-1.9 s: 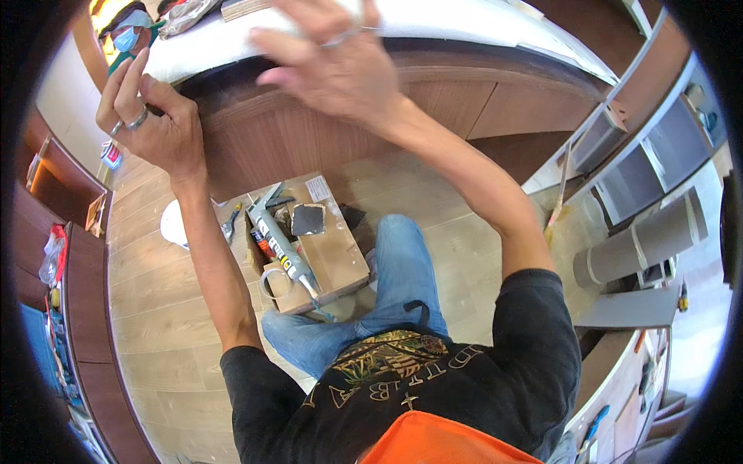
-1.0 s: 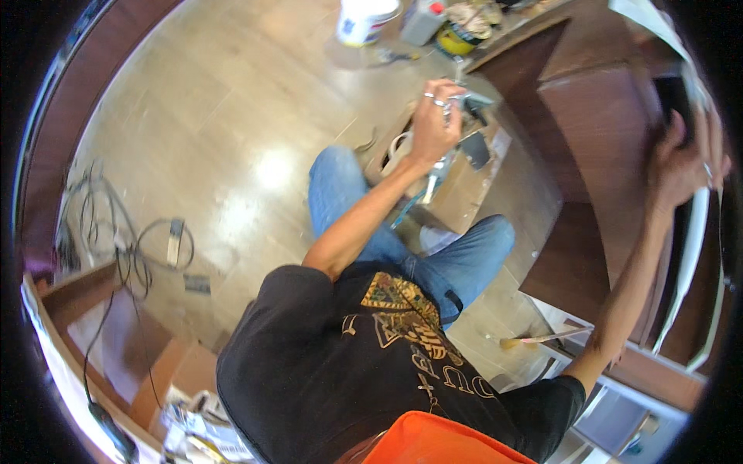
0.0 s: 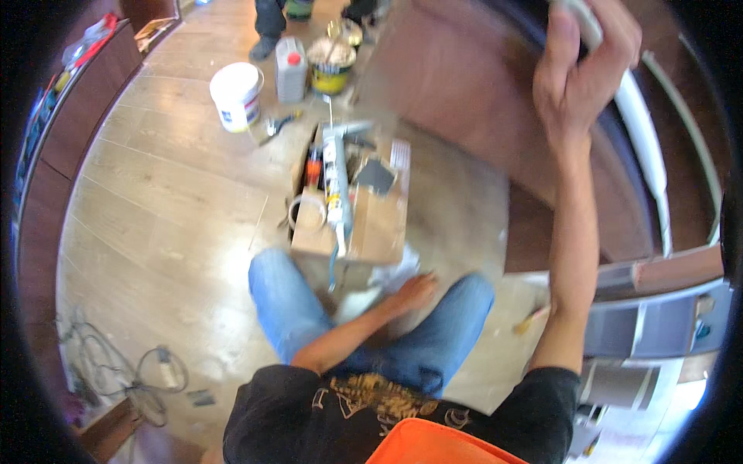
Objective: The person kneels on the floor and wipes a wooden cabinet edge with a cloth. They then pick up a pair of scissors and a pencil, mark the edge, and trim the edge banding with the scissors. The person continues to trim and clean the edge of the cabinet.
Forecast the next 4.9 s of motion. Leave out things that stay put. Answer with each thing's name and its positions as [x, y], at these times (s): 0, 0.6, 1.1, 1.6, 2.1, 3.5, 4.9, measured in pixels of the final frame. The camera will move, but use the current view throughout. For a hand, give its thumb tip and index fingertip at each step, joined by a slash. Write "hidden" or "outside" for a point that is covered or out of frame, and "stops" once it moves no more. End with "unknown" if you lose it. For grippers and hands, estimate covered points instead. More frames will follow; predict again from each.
white cloth: [395, 271] [408, 280] [421, 272] [446, 256] [361, 57] [561, 145] [559, 161]
left hand: [435, 290]/[436, 285] [412, 265]/[412, 259] [417, 286]/[416, 273] [445, 261]/[438, 244] [353, 64]/[342, 41] [413, 51]/[372, 7] [424, 36]/[416, 7]
right hand: [559, 16]/[584, 0] [567, 18]/outside [568, 21]/[588, 2] [547, 21]/[568, 2] [526, 14]/outside [560, 90]/[568, 78] [573, 117]/[583, 120]

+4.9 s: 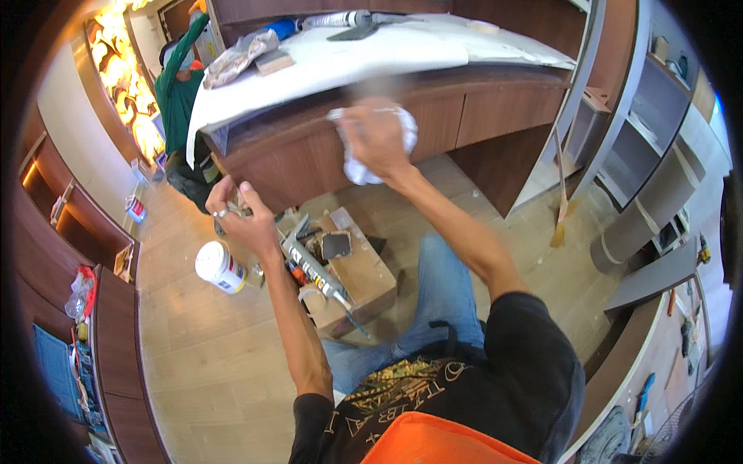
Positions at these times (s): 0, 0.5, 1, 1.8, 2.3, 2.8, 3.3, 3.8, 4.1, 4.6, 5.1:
white cloth: [377, 142] [468, 110] [471, 104] [519, 104] [522, 108] [519, 115] [545, 113] [556, 110] [554, 109] [543, 111] [521, 114]
left hand: [251, 177]/[235, 170] [309, 95]/[318, 77] [300, 89]/[307, 74] [293, 87]/[302, 70] [283, 88]/[290, 74] [279, 90]/[285, 76] [274, 90]/[279, 79] [277, 90]/[282, 75] [279, 88]/[285, 74] [278, 92]/[287, 77] [295, 88]/[302, 70]
right hand: [345, 120]/[350, 114] [493, 72]/[492, 84] [483, 74]/[487, 81] [549, 84]/[546, 89] [532, 92]/[539, 91] [534, 88]/[537, 87] [556, 86]/[558, 87] [566, 85]/[569, 86] [565, 84]/[569, 86] [555, 85]/[558, 86] [532, 84]/[537, 83]

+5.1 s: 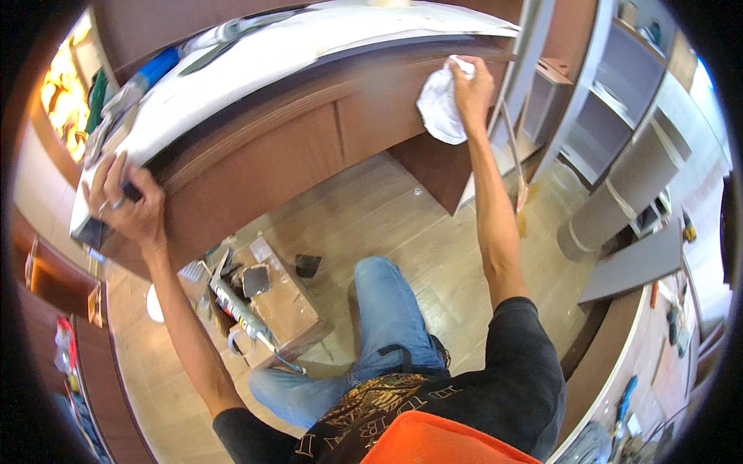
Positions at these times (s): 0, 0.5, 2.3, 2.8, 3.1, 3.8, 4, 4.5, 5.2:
white cloth: [441, 104] [307, 141] [337, 319] [344, 392] [384, 418] [500, 438] [533, 427] [609, 407] [620, 402]
left hand: [128, 166]/[121, 151] [134, 166]/[125, 152] [152, 214]/[147, 204] [268, 364]/[259, 366] [341, 432]/[346, 435] [485, 437]/[473, 444] [521, 424]/[510, 431] [605, 389]/[595, 399] [613, 396]/[607, 400]
right hand: [452, 63]/[461, 61] [312, 111]/[308, 100] [318, 296]/[316, 286] [315, 376]/[302, 368] [338, 433]/[328, 425] [382, 405]/[372, 408] [433, 422]/[424, 419] unknown

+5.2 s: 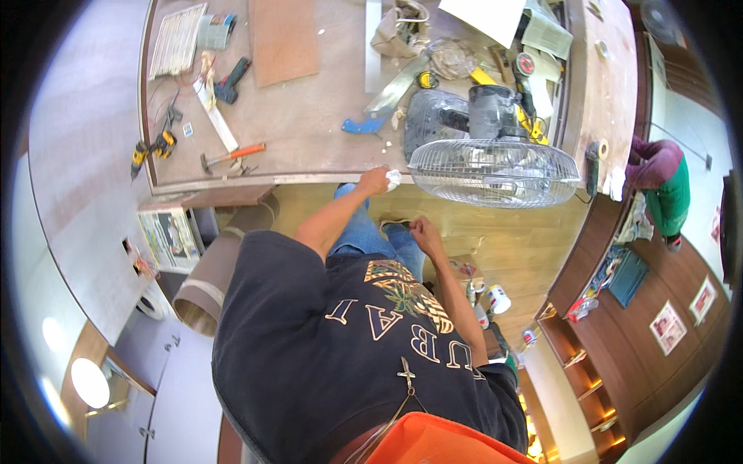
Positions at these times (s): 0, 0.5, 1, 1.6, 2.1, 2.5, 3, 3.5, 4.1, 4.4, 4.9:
white cloth: [392, 179] [369, 155] [372, 149] [355, 155] stops
left hand: [389, 183]/[388, 172] [364, 159]/[362, 147] [365, 155]/[365, 144] [309, 205]/[307, 196] [295, 161]/[294, 149] [254, 135]/[252, 124] outside outside outside stops
right hand: [411, 229]/[412, 222] [406, 238]/[404, 238] [429, 220]/[427, 218] [420, 208]/[417, 205] [403, 246]/[399, 245] [507, 255]/[503, 251] [652, 211]/[657, 203] outside outside outside outside

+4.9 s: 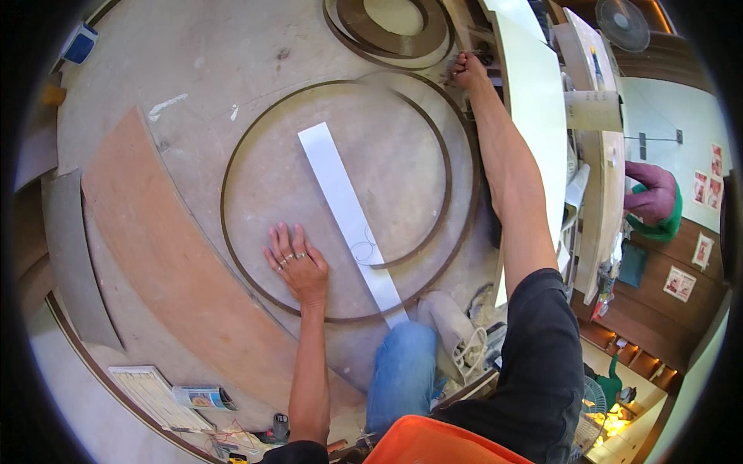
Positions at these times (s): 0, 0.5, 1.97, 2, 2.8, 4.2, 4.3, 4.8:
black-handled scissors: [467, 61] [440, 291] [475, 439] [477, 444] outside outside outside outside
left hand: [307, 245]/[297, 224] [298, 230]/[287, 215] [463, 450]/[456, 436] [468, 452]/[463, 442] outside/[493, 460] outside/[480, 463] outside/[478, 462] outside
right hand: [463, 52]/[462, 52] [425, 320]/[417, 322] [469, 439]/[466, 435] [472, 443]/[470, 439] outside/[507, 461] outside outside outside

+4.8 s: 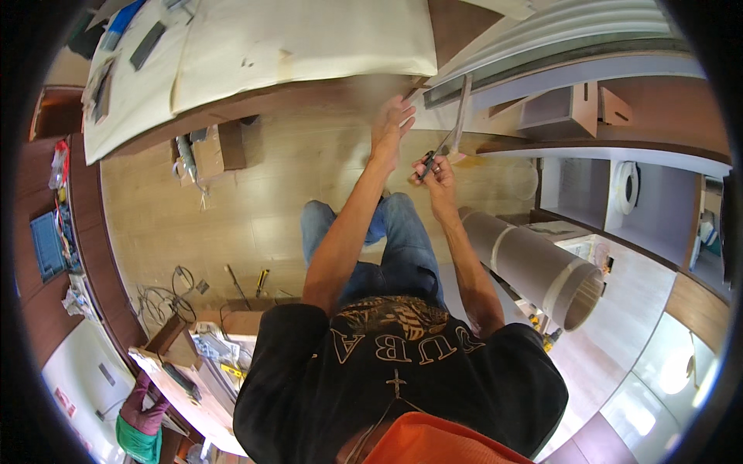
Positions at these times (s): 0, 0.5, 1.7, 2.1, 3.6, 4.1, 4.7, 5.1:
black-handled scissors: [431, 161] [438, 122] [454, 111] [458, 103] [387, 129] [403, 100] [401, 94] [401, 93]
left hand: [398, 105]/[402, 101] [402, 94]/[408, 86] [404, 92]/[406, 79] [400, 89]/[404, 81] [388, 125]/[397, 127] [403, 98]/[411, 85] [403, 93]/[410, 78] [402, 93]/[409, 77]
right hand: [419, 170]/[422, 162] [423, 123]/[431, 119] [432, 104]/[442, 105] [438, 98]/[447, 94] unknown

